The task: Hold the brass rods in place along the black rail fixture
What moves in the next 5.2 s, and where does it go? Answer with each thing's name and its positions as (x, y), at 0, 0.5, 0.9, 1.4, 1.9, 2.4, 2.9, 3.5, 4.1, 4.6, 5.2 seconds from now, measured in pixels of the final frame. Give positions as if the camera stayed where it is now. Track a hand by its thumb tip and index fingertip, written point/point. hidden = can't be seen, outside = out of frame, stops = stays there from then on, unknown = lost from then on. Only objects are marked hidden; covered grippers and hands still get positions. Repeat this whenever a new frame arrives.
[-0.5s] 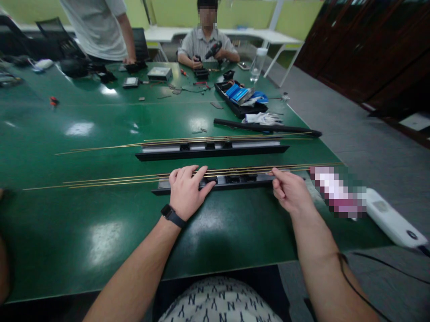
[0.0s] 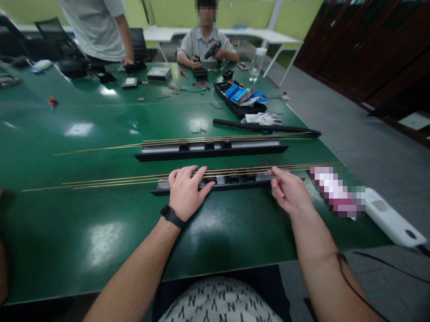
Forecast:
thin brass rod: (207, 176) (214, 177) (214, 177) (213, 176) (215, 176) (221, 176) (230, 175) (239, 174) (245, 174) (246, 174) (257, 173)
right hand: (272, 167)/(272, 173) (275, 167)/(275, 172) (268, 167)/(267, 174) (262, 170)/(257, 175) (255, 171)/(249, 176) (261, 169)/(257, 174) (270, 168)/(266, 173) (278, 167)/(277, 172) (277, 167)/(280, 172) (274, 166)/(277, 173) (284, 165)/(285, 171)

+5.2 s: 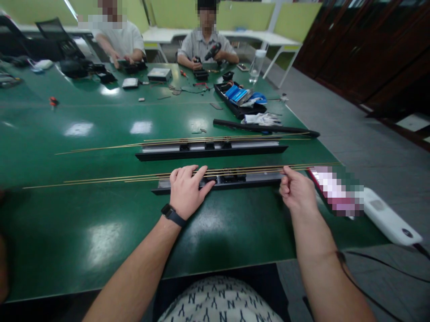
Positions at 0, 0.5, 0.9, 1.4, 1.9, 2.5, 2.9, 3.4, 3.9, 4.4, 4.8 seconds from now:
thin brass rod: (256, 173) (255, 172) (264, 173) (265, 172) (268, 172) (276, 171) (277, 170) (276, 171) (276, 170) (282, 170) (284, 170)

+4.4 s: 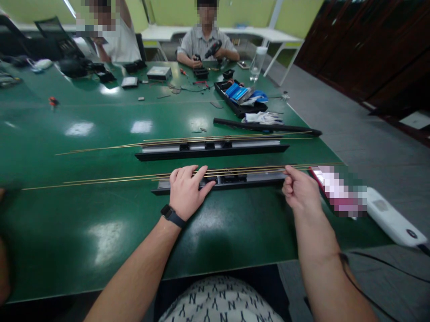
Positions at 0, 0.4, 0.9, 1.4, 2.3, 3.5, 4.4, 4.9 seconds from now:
thin brass rod: (284, 170) (286, 169) (285, 171) (289, 169) (295, 169) (287, 170) stops
right hand: (284, 166)/(286, 172) (285, 165)/(287, 171) (279, 168)/(280, 172) (282, 166)/(284, 171) (287, 165)/(290, 171) (322, 186)/(333, 185) (319, 187)/(336, 189) (318, 185)/(331, 187)

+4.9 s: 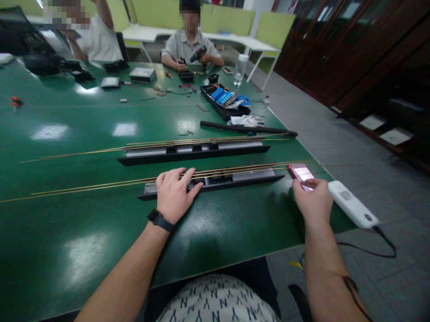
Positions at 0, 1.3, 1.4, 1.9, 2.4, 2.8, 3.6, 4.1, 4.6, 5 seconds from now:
thin brass rod: (269, 168) (273, 168) (275, 167) (274, 168) (260, 169) (259, 170) (254, 172) (252, 172) (244, 173) (236, 174)
right hand: (295, 181)/(306, 182) (265, 161)/(267, 170) (268, 162)/(270, 170) (269, 162)/(269, 170) (255, 165)/(254, 172) (259, 166)/(258, 171) (255, 167)/(253, 172) (258, 166)/(254, 172) (255, 167)/(251, 173) (251, 168)/(249, 174)

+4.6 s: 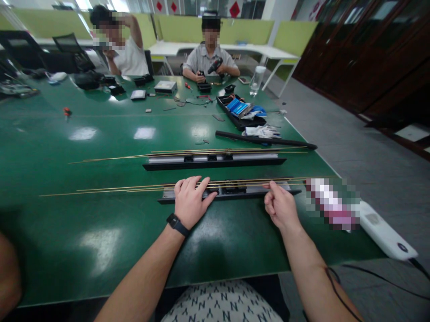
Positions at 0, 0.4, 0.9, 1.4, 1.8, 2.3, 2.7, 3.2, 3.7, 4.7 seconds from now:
thin brass rod: (257, 185) (250, 186) (246, 186) (234, 187) (230, 187) (230, 186) (231, 186) (233, 185) (232, 186) (224, 186)
left hand: (214, 192)/(210, 180) (214, 192)/(210, 180) (214, 192)/(209, 179) (214, 192)/(209, 177) (215, 193)/(210, 177) (215, 192)/(210, 177) (192, 188)/(203, 167) (151, 175)/(206, 168) (163, 180)/(199, 165) (213, 192)/(211, 180)

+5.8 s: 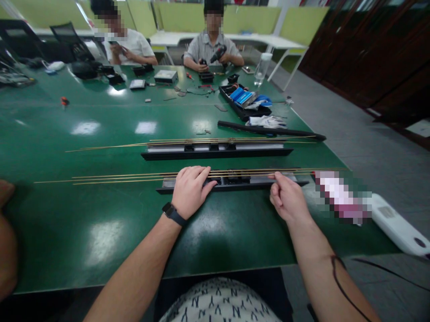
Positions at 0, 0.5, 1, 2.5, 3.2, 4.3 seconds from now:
thin brass rod: (210, 177) (196, 177) (192, 177) (205, 178) (209, 177) (205, 178)

